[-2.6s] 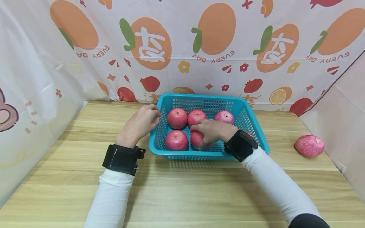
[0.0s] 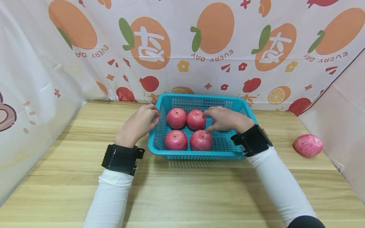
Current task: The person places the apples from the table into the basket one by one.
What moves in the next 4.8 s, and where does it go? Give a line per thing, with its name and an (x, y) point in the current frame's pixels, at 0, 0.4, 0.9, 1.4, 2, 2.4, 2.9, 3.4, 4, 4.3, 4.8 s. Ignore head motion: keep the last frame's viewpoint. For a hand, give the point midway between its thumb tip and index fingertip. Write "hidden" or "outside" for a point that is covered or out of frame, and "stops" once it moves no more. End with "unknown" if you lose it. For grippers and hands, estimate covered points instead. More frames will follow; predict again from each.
right hand: (194, 125) (199, 121) (207, 118) (212, 117) (220, 115) (226, 114) (231, 112) (238, 112) (243, 113) (244, 113) (248, 115)

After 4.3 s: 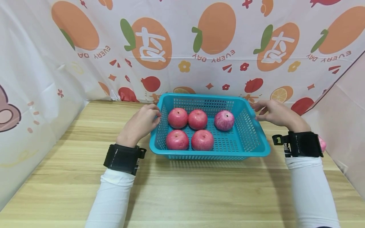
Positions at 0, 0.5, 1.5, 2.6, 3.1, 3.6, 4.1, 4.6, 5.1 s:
right hand: (245, 114) (249, 116) (259, 118) (278, 125) (284, 127) (289, 130) (292, 132) (295, 134) (297, 138)

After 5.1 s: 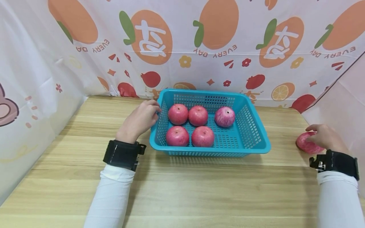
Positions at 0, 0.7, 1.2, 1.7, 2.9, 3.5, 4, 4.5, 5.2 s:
streaked pink apple: (310, 142) (309, 143) (309, 144) (309, 144) (308, 130) (306, 127) (304, 125) (301, 121) (298, 116)
right hand: (298, 136) (291, 141) (291, 140) (291, 141) (293, 126) (290, 123) (288, 120) (286, 117) (284, 113)

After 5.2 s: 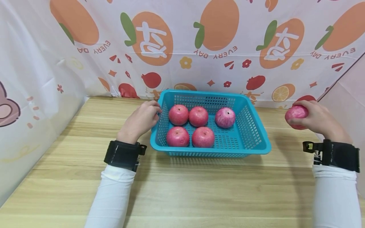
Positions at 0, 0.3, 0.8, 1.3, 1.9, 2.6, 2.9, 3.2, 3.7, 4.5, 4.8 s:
streaked pink apple: (298, 117) (296, 116) (291, 113) (285, 110) (279, 109) (270, 106) (264, 105) (260, 106) (254, 107) (246, 110) (243, 112)
right hand: (284, 113) (280, 112) (276, 109) (271, 107) (265, 106) (255, 104) (249, 104) (245, 105) (239, 105) (231, 110) (228, 112)

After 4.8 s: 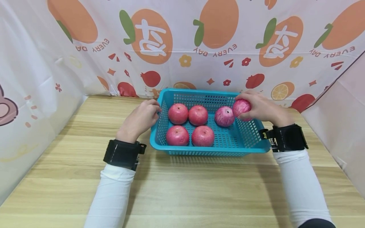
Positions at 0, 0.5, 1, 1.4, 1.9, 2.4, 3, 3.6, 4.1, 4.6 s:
streaked pink apple: (243, 110) (239, 113) (236, 116) (235, 118) (234, 121) (233, 124) (233, 127) (234, 134) stops
right hand: (228, 110) (224, 113) (221, 116) (219, 118) (218, 120) (217, 124) (216, 126) (217, 133) stops

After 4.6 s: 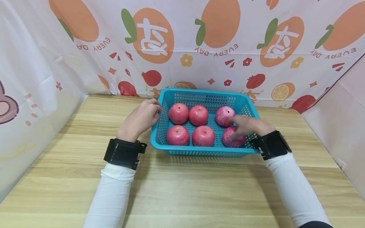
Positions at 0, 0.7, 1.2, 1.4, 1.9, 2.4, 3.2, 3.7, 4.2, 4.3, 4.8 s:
right hand: (219, 130) (230, 119) (241, 116) (243, 116) (247, 117) (252, 119) (251, 121) stops

